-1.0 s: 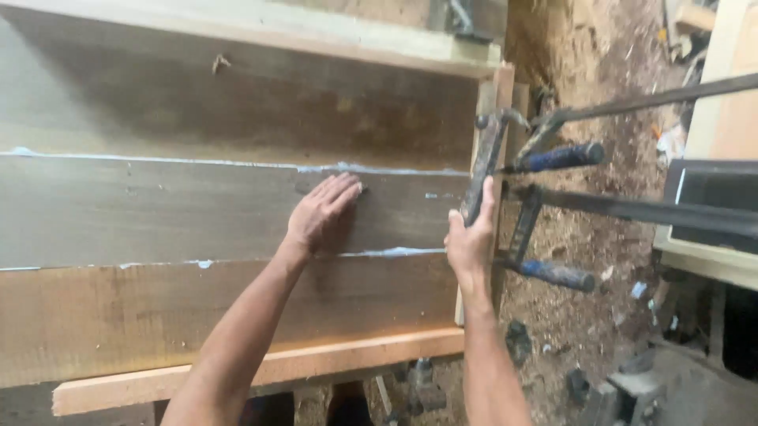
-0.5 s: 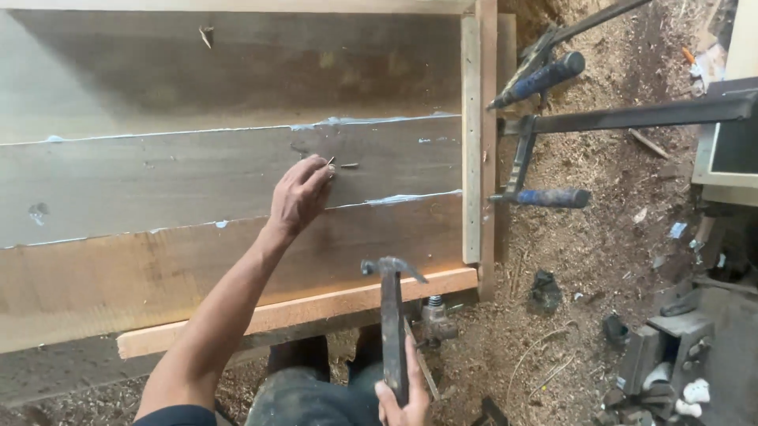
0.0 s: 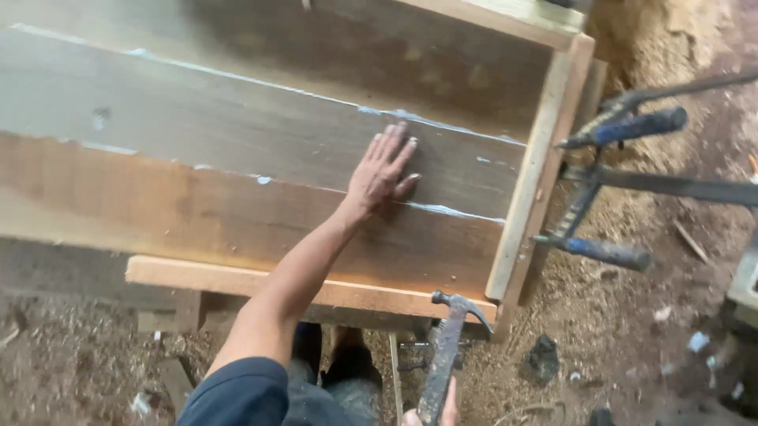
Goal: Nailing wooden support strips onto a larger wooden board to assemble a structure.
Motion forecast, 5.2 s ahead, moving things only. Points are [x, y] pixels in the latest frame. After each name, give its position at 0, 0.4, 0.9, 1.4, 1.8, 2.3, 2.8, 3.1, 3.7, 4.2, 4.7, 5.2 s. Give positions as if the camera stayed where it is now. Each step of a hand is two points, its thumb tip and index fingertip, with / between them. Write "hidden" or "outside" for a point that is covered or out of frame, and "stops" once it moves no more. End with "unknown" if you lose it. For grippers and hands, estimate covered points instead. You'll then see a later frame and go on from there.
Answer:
claw hammer: [419, 292] [428, 275] [438, 255] [421, 207] stops
bunch of metal nails: [383, 159] [375, 164] [366, 171] [366, 171] [367, 163] [382, 191] [352, 212] [353, 225] [354, 205] [387, 204] hidden hidden
few loose metal nails: hidden hidden hidden hidden hidden [343, 173] [343, 173] [350, 168] [320, 164] [318, 158] [313, 144] hidden
left hand: [415, 172]/[413, 140] [367, 165]/[372, 154] [296, 155]/[295, 163] [334, 180]/[336, 177] [275, 175]/[282, 163] [311, 179]/[315, 166] [325, 170]/[323, 159] [342, 182]/[343, 168] [324, 172]/[326, 166] [321, 171]/[319, 159] [313, 157]/[310, 138] [325, 170]/[329, 168]

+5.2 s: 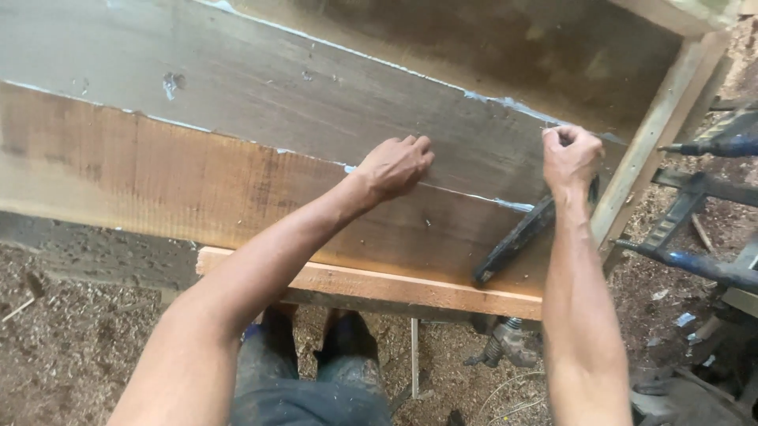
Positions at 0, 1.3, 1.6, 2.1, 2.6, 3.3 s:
bunch of metal nails: hidden [452, 297] [448, 296] [420, 277] outside hidden
few loose metal nails: hidden [413, 206] [381, 206] [307, 206] outside hidden
left hand: [418, 165]/[422, 163] [414, 216]/[414, 206] [415, 185]/[419, 181] [307, 212]/[303, 212] outside outside
right hand: [547, 133]/[547, 135] [445, 271]/[443, 273] [438, 273]/[442, 281] [397, 256]/[394, 257] outside outside

